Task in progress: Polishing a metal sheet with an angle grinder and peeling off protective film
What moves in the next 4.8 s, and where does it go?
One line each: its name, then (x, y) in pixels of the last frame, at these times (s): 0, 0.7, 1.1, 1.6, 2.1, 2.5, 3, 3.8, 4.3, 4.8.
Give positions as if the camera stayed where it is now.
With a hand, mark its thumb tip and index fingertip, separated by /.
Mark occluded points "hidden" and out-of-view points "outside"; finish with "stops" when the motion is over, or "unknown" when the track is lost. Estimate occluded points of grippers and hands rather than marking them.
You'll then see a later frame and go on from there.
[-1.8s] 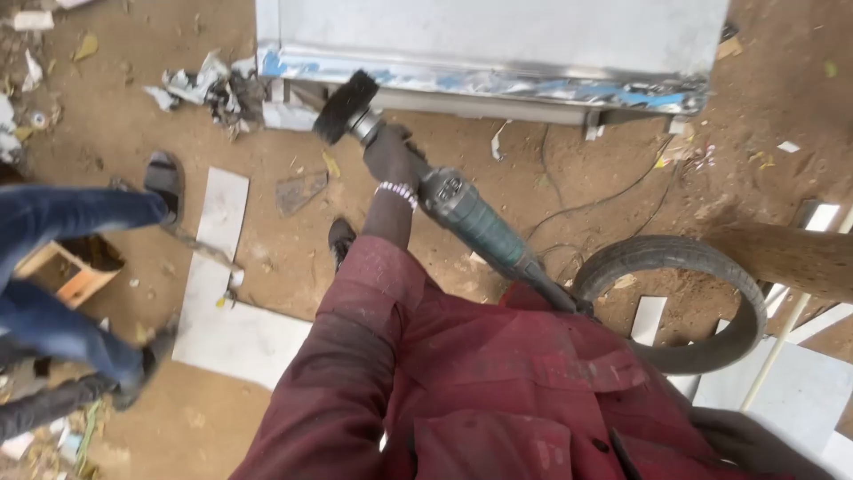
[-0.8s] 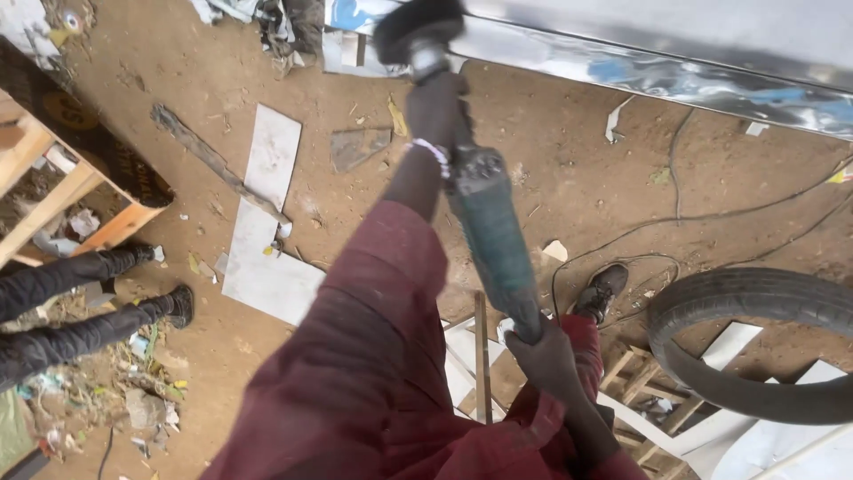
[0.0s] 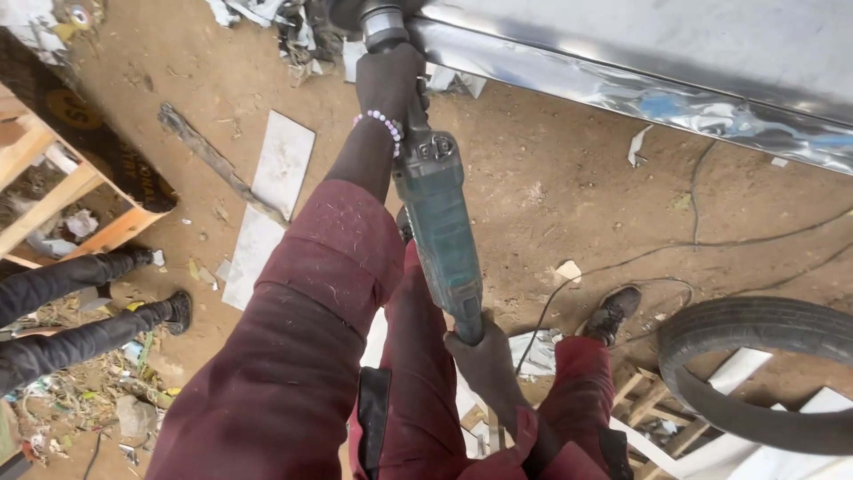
teal grinder with black polishing wheel: (429, 180) (414, 183) (429, 204) (420, 178) (511, 220) (408, 185) (581, 245) outside (793, 312) outside
left hand: (416, 70)/(421, 68) (396, 82)/(386, 77) (416, 105)/(405, 104) (404, 81)/(396, 76) (513, 102)/(516, 107) (391, 86)/(386, 81) (603, 136)/(604, 133) outside outside outside
right hand: (453, 335)/(461, 335) (450, 333)/(459, 327) (452, 359)/(458, 352) (461, 330)/(469, 333) (490, 372)/(494, 382) (437, 342)/(444, 344) (539, 399)/(547, 401) (754, 460)/outside (721, 447)/(713, 438) (756, 466)/outside

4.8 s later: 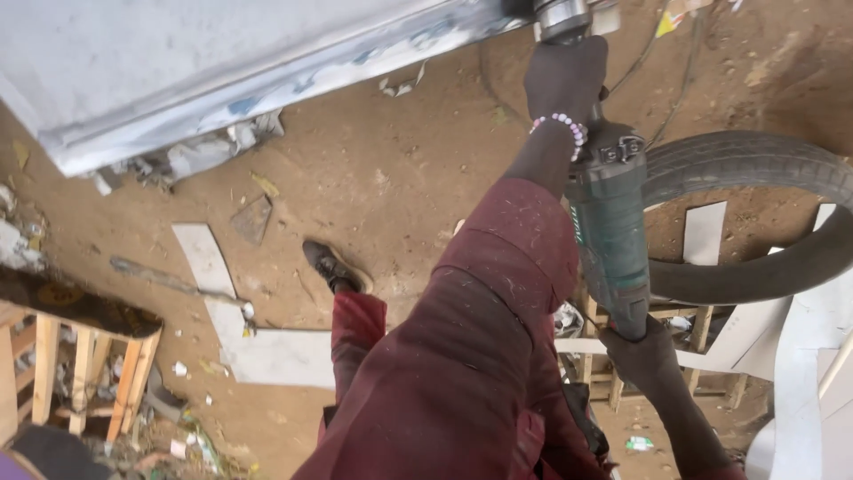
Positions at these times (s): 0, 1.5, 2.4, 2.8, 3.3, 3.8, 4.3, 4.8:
teal grinder with black polishing wheel: (606, 184) (235, 223) (653, 170) (483, 204) (254, 208) (214, 216) (465, 193) (653, 177)
left hand: (589, 56)/(596, 60) (158, 160)/(160, 158) (654, 36)/(657, 41) (430, 95)/(439, 100) (179, 138)/(184, 141) (137, 160)/(139, 158) (406, 86)/(412, 90) (651, 44)/(648, 47)
right hand: (604, 335)/(619, 348) (345, 315)/(349, 308) (628, 332)/(642, 345) (533, 330)/(544, 330) (362, 303)/(368, 297) (332, 303)/(336, 294) (526, 323)/(535, 322) (645, 330)/(655, 338)

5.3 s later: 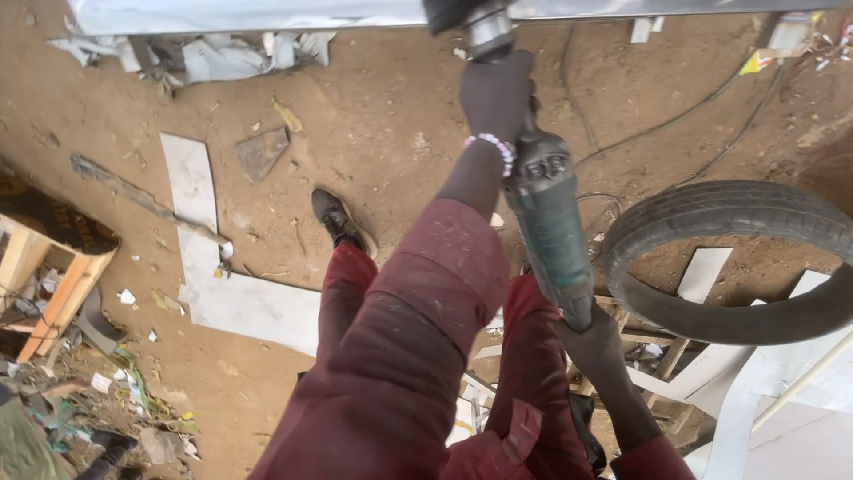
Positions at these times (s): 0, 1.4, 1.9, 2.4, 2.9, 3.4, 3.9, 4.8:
teal grinder with black polishing wheel: (544, 193) (520, 185) (757, 218) (512, 184) (250, 139) (353, 165) (731, 199) (717, 200)
left hand: (528, 67)/(535, 79) (498, 59)/(500, 60) (789, 91)/(786, 103) (495, 55)/(498, 64) (181, 39)/(179, 39) (314, 48)/(320, 53) (731, 55)/(724, 71) (788, 83)/(783, 81)
right hand: (560, 325)/(571, 328) (533, 321)/(545, 309) (665, 353)/(670, 359) (530, 314)/(542, 315) (349, 262)/(352, 244) (406, 302)/(417, 278) (617, 343)/(630, 358) (634, 344)/(644, 349)

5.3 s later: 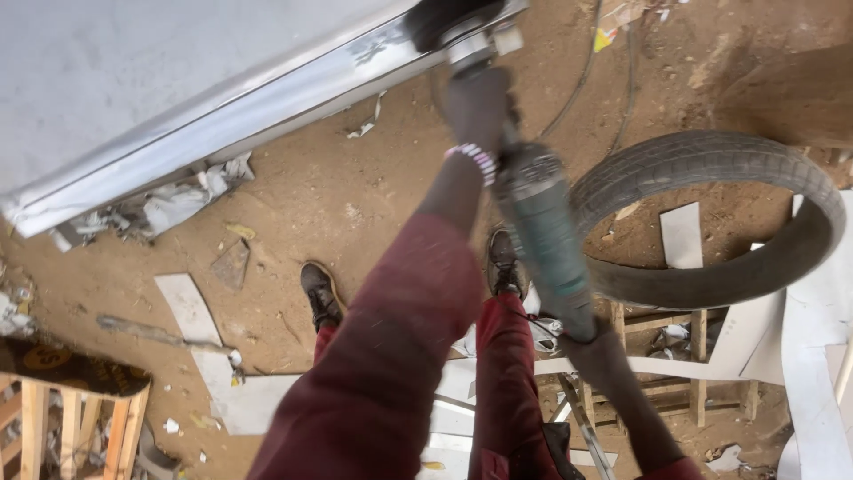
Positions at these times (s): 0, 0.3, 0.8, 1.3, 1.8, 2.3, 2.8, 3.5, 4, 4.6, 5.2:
teal grinder with black polishing wheel: (536, 197) (543, 193) (301, 246) (176, 274) (340, 235) (578, 163) (438, 205) (463, 203) (327, 204) (105, 52) outside
left hand: (507, 82)/(508, 85) (487, 89)/(502, 94) (221, 180)/(224, 185) (108, 229)/(107, 229) (275, 148)/(274, 153) (523, 53)/(538, 62) (410, 100)/(404, 101) (409, 96)/(413, 101) (238, 121)/(241, 128) outside outside
right hand: (560, 344)/(567, 337) (573, 335)/(588, 346) (406, 337)/(413, 331) (290, 350)/(296, 344) (425, 353)/(433, 341) (574, 333)/(588, 341) (497, 340)/(509, 318) (536, 336)/(542, 332) (437, 322)/(451, 289) (282, 269)/(308, 265) (342, 210)/(372, 190)

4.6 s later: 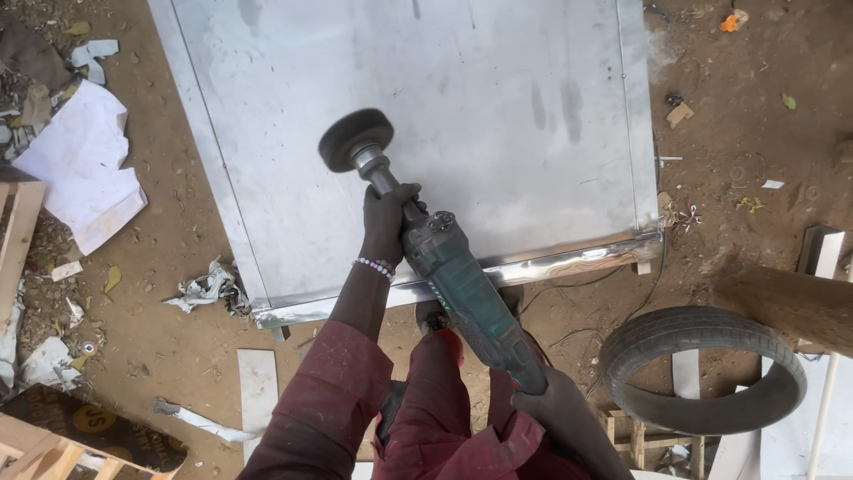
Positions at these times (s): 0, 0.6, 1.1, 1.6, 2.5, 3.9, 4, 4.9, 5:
teal grinder with black polishing wheel: (444, 260) (506, 249) (555, 209) (513, 242) (450, 227) (608, 208) (619, 202) (574, 18) (584, 3)
left hand: (422, 188)/(398, 187) (469, 169)/(451, 174) (511, 109)/(481, 121) (452, 114)/(427, 123) (346, 106)/(335, 115) (614, 57)/(536, 70) (629, 43)/(551, 59) outside outside
right hand: (520, 400)/(529, 397) (590, 378)/(586, 360) (664, 358)/(661, 349) (623, 419)/(615, 396) (609, 387)/(615, 380) (699, 369)/(693, 351) (701, 377)/(686, 353) (603, 182)/(629, 192) (602, 160)/(629, 171)

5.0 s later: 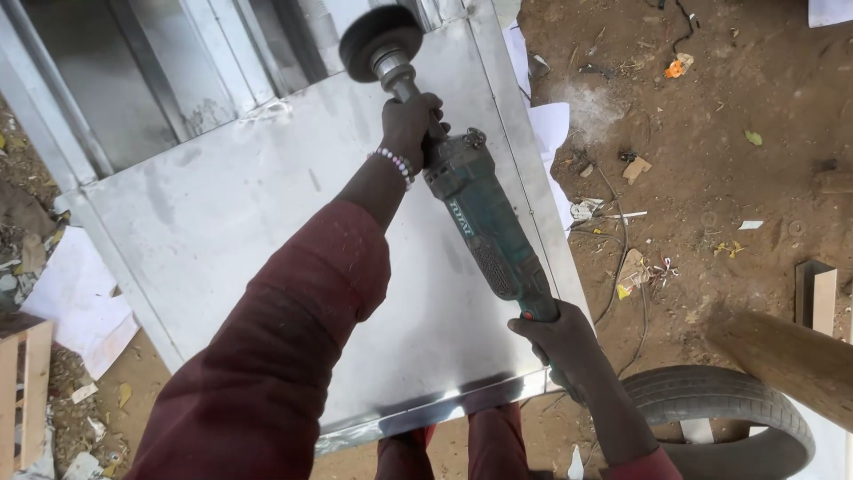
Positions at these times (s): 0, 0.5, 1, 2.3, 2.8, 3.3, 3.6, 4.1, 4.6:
teal grinder with black polishing wheel: (467, 180) (526, 137) (523, 143) (483, 154) (417, 178) (525, 138) (516, 139) (478, 154) (520, 136)
left hand: (437, 103)/(428, 104) (509, 57)/(502, 66) (508, 51)/(509, 61) (455, 71)/(463, 79) (394, 102)/(396, 103) (511, 46)/(515, 56) (498, 46)/(507, 55) (459, 64)/(466, 72) (499, 48)/(503, 56)
right hand: (512, 326)/(536, 342) (530, 274)/(544, 283) (540, 282)/(552, 292) (508, 299)/(518, 306) (464, 314)/(473, 315) (523, 283)/(532, 287) (527, 281)/(536, 289) (510, 289)/(519, 294) (527, 283)/(539, 291)

